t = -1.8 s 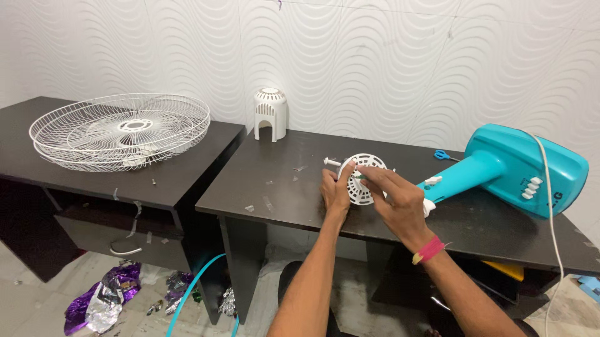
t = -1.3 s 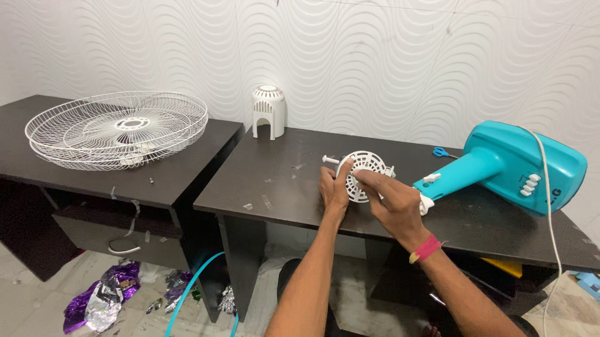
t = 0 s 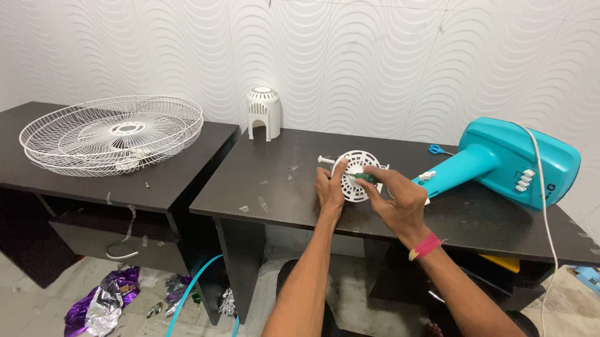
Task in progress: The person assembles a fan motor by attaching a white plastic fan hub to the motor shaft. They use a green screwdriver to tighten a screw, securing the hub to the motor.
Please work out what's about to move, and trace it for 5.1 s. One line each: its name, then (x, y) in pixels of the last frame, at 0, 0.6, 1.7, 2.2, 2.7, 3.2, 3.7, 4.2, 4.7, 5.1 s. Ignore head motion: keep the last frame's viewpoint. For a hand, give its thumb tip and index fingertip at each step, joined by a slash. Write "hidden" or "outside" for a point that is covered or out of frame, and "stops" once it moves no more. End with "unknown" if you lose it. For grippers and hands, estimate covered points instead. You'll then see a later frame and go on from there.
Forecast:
right hand: (361, 181)/(366, 169) (372, 181)/(367, 163) (363, 175)/(369, 156) (358, 178)/(361, 159) (366, 179)/(359, 154) (359, 177)/(364, 162) (365, 177)/(367, 166) (367, 176)/(371, 159) stops

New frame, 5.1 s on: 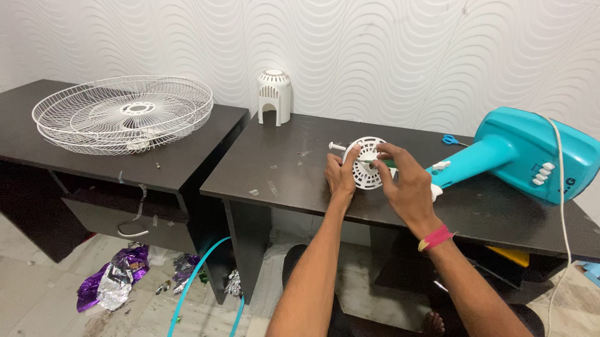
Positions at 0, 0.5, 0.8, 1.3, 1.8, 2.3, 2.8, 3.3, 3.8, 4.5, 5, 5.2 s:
green screwdriver: (381, 163) (379, 164) (377, 164) (375, 160) (376, 160) (376, 162) (368, 163) (376, 164) (378, 166) (384, 168) (402, 177) (401, 181)
left hand: (353, 149)/(345, 162) (354, 148)/(345, 163) (354, 148)/(345, 162) (353, 148)/(345, 161) (355, 147)/(344, 164) (355, 147)/(344, 162) (354, 147)/(344, 162) (351, 146)/(343, 163) (353, 146)/(344, 162) (357, 147)/(346, 162) (376, 157)/(342, 158) (376, 158)/(337, 150)
right hand: (375, 165)/(381, 150) (372, 167)/(378, 156) (372, 169)/(376, 155) (382, 167)/(371, 148) (368, 165)/(374, 153) (383, 167)/(375, 149) (381, 170)/(374, 158) (375, 167)/(380, 160) (370, 169)/(383, 164) (377, 171)/(394, 167) (398, 184)/(414, 175) (399, 187)/(411, 176)

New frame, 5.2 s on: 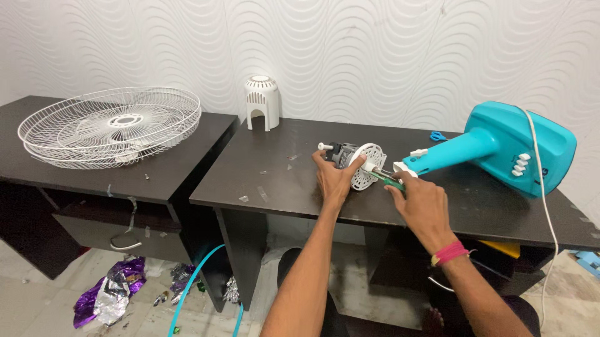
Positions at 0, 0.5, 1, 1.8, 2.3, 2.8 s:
green screwdriver: (388, 181) (377, 184) (375, 183) (372, 186) (373, 179) (372, 180)
left hand: (363, 158)/(326, 153) (363, 158)/(330, 143) (366, 160)/(345, 147) stops
right hand: (387, 186)/(398, 175) (381, 192)/(380, 181) (382, 194)/(378, 178) (377, 185)/(371, 197) (374, 186)/(382, 183) (374, 186)/(381, 191)

